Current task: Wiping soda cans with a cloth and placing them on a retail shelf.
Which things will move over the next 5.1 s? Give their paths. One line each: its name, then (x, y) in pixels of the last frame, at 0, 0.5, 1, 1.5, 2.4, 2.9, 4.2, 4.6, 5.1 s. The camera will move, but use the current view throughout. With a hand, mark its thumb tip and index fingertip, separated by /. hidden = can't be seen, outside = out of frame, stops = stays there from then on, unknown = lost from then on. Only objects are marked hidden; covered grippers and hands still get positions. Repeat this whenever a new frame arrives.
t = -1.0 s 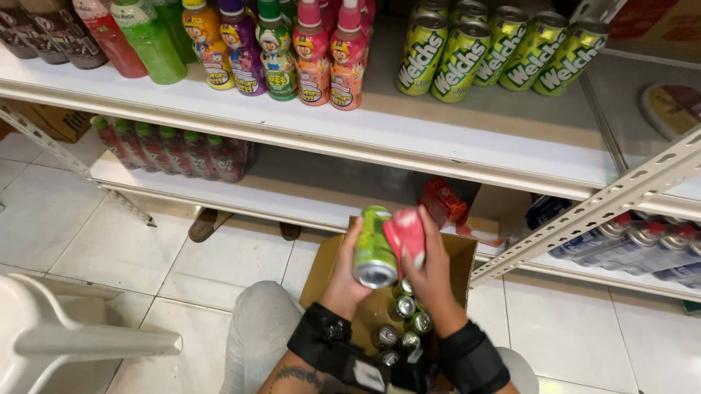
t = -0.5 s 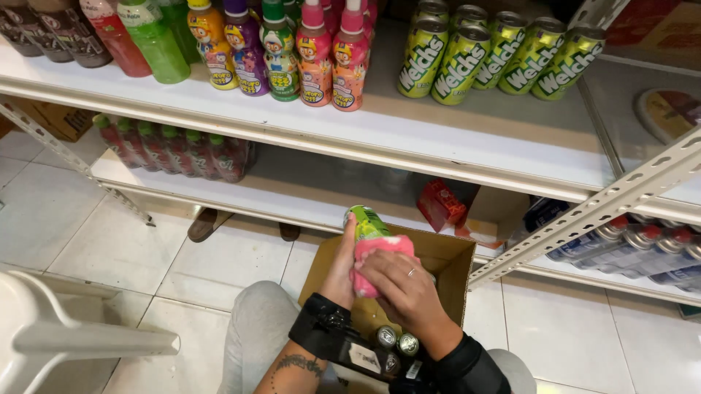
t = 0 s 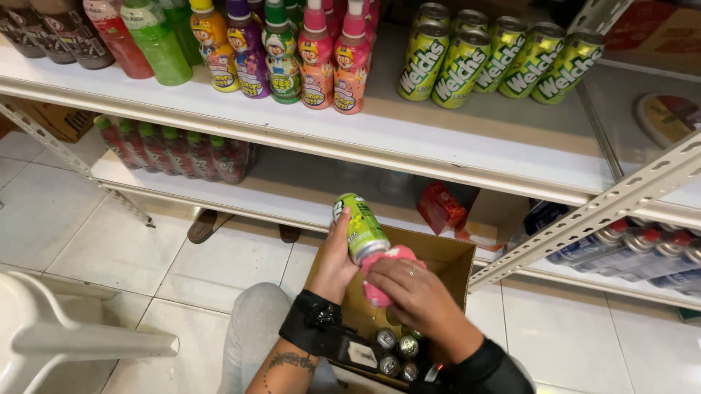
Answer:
green Welch's soda can: (361, 228) (382, 250) (362, 244) (334, 207) (502, 124) (494, 95) (476, 61) stops
pink cloth with a daisy print: (389, 274) (417, 255) (399, 247) (379, 117) stops
green Welch's soda can: (384, 339) (384, 339) (384, 339) (384, 339) (384, 339) (384, 339) (384, 339) (379, 325) (374, 311)
left hand: (344, 209)/(356, 208) (396, 274)/(397, 224) (384, 267)/(377, 213) (352, 226)/(331, 168) (517, 140)/(491, 92) (440, 103)/(454, 44) (440, 159)/(469, 100) (418, 187)/(432, 154) (428, 158)/(441, 144)
right hand: (389, 295)/(370, 273) (424, 280)/(403, 255) (408, 267)/(388, 235) (383, 129)/(384, 85) (527, 131)/(512, 104) (523, 96)/(500, 71) (522, 109)/(518, 82) (393, 286)/(392, 280) (360, 329)/(358, 317)

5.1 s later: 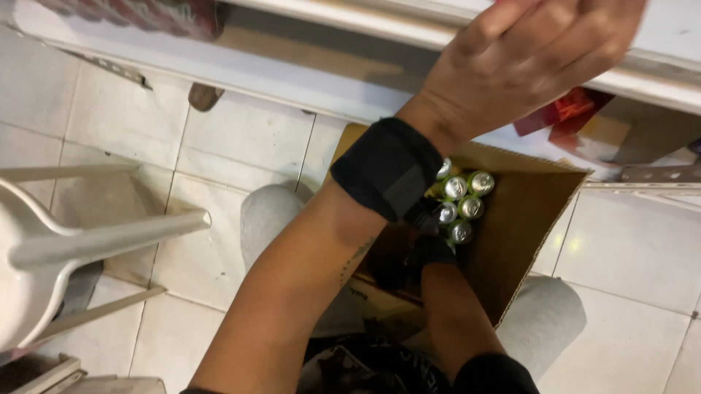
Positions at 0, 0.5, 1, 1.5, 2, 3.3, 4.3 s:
pink cloth with a daisy print: outside outside outside outside (423, 217) (439, 256) (449, 261)
green Welch's soda can: (409, 242) (405, 221) (435, 322) (323, 236) (379, 249) (398, 271) (408, 286)
left hand: (565, 32)/(625, 2) (549, 47)/outside (445, 288)/(482, 135) (309, 149)/(361, 130) (365, 178)/(389, 154) (390, 196)/(425, 177) (385, 196)/(429, 189)
right hand: (390, 238)/(389, 223) (408, 217)/(412, 195) (469, 259)/(442, 185) outside (381, 254)/(358, 253) (428, 257)/(470, 214) (405, 285)/(451, 242)

